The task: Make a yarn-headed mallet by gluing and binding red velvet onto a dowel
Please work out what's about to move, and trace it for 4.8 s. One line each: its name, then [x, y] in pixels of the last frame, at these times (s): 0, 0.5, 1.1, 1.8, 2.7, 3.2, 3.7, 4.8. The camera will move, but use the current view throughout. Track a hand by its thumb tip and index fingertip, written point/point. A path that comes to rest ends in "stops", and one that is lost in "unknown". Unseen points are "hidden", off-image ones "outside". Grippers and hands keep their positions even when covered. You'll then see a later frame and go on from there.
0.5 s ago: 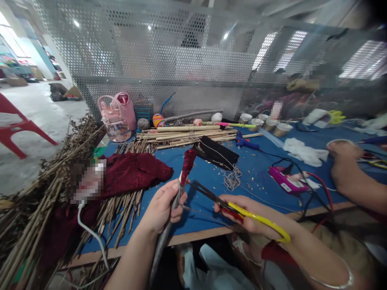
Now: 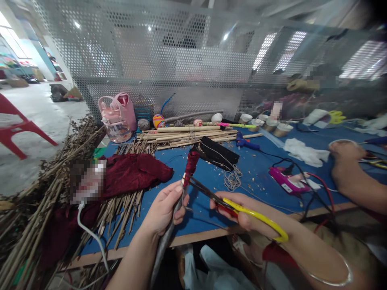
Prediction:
yarn-wrapped dowel with red velvet head: [174, 212] [174, 213] [173, 215] [173, 218] [176, 207] [189, 205] [183, 211] [191, 203]
scissors with red and yellow handles: hidden [225, 207] [226, 212] [251, 176] stops
grey yarn strand: [198, 217] [198, 217] [198, 217] [198, 217] [233, 208] [233, 200] [235, 216] [231, 199]
left hand: [183, 186]/[187, 190] [184, 186]/[189, 187] [185, 186]/[188, 193] [185, 186]/[190, 185] [182, 177]/[181, 173] [190, 177]/[196, 185] [199, 185]/[189, 179] [198, 177]/[196, 180]

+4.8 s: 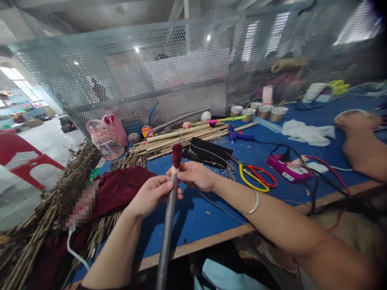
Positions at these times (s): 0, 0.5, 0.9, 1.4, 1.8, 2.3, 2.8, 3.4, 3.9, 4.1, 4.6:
left hand: [175, 183]/[177, 185] [179, 188]/[181, 186] [180, 190]/[176, 184] [172, 187]/[176, 184] [180, 187]/[176, 186] [175, 186]/[176, 185] [174, 182]/[174, 176] [176, 186]/[176, 189] [183, 194]/[175, 191] [176, 187]/[179, 188] [178, 188]/[177, 188]

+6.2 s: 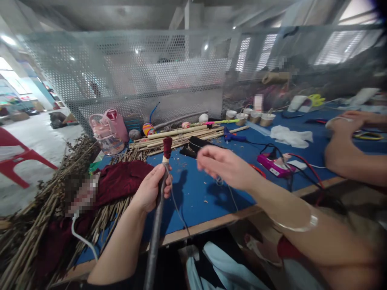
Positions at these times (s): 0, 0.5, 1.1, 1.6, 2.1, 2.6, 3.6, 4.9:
yarn-wrapped dowel with red velvet head: [158, 209] [163, 205] [165, 201] [163, 202] [163, 203] [164, 205] [167, 204] [169, 208]
grey yarn strand: [180, 214] [188, 208] [186, 208] [199, 203] [198, 205] stops
left hand: [166, 164]/[170, 170] [171, 166]/[173, 171] [172, 166]/[172, 173] [168, 165]/[171, 172] [169, 165]/[169, 165] [168, 166]/[169, 170] [179, 171]/[170, 168] [178, 170]/[170, 174]
right hand: [195, 171]/[196, 171] [179, 175]/[173, 163] [174, 184]/[168, 164] [175, 163]/[176, 169] [173, 168]/[173, 175] [172, 168]/[175, 171] [174, 167]/[172, 164] [177, 171]/[169, 173]

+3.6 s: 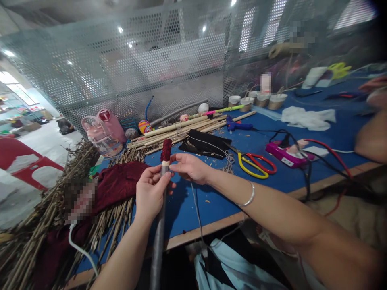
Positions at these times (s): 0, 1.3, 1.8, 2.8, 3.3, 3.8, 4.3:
left hand: [173, 172]/[164, 169] [170, 172]/[164, 176] [169, 177]/[167, 181] [165, 176]/[175, 184] [170, 183]/[161, 173] [167, 182]/[159, 177] [166, 180]/[163, 176]
right hand: [168, 168]/[166, 164] [169, 173]/[164, 174] [168, 173]/[164, 174] [169, 170]/[164, 174] [167, 168]/[167, 171] [166, 173]/[171, 177] [166, 171]/[166, 170]

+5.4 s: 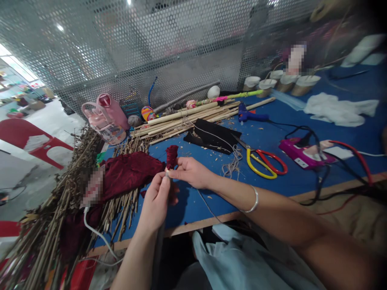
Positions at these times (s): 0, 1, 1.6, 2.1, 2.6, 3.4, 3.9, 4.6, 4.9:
grey yarn strand: [209, 208] [219, 208] [220, 208] [221, 208] [214, 203] [216, 203] [213, 204] [210, 210] [208, 209]
left hand: [168, 175]/[173, 179] [165, 170]/[171, 180] [167, 170]/[172, 180] [168, 170]/[173, 181] [164, 170]/[171, 179] [162, 171]/[166, 178] [165, 169]/[175, 190] [168, 183]/[169, 179] [175, 186]/[167, 176]
right hand: [166, 175]/[169, 174] [174, 173]/[174, 181] [175, 175]/[175, 178] [177, 173]/[180, 180] [179, 166]/[176, 174] [168, 176]/[171, 179] [170, 176]/[169, 175] [169, 178]/[166, 178] [166, 179]/[167, 176]

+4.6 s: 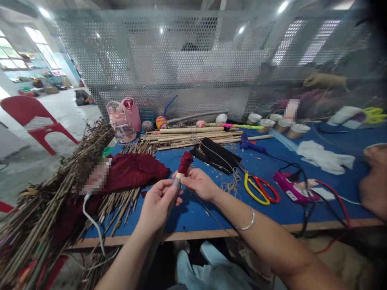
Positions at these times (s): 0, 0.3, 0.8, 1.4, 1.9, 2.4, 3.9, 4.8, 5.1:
left hand: [178, 185]/[176, 183] [181, 190]/[174, 179] [175, 182]/[174, 182] [166, 177]/[162, 180] [170, 176]/[168, 175] [175, 191]/[171, 179] [178, 188]/[172, 176] [177, 190]/[172, 180] [176, 185]/[171, 180]

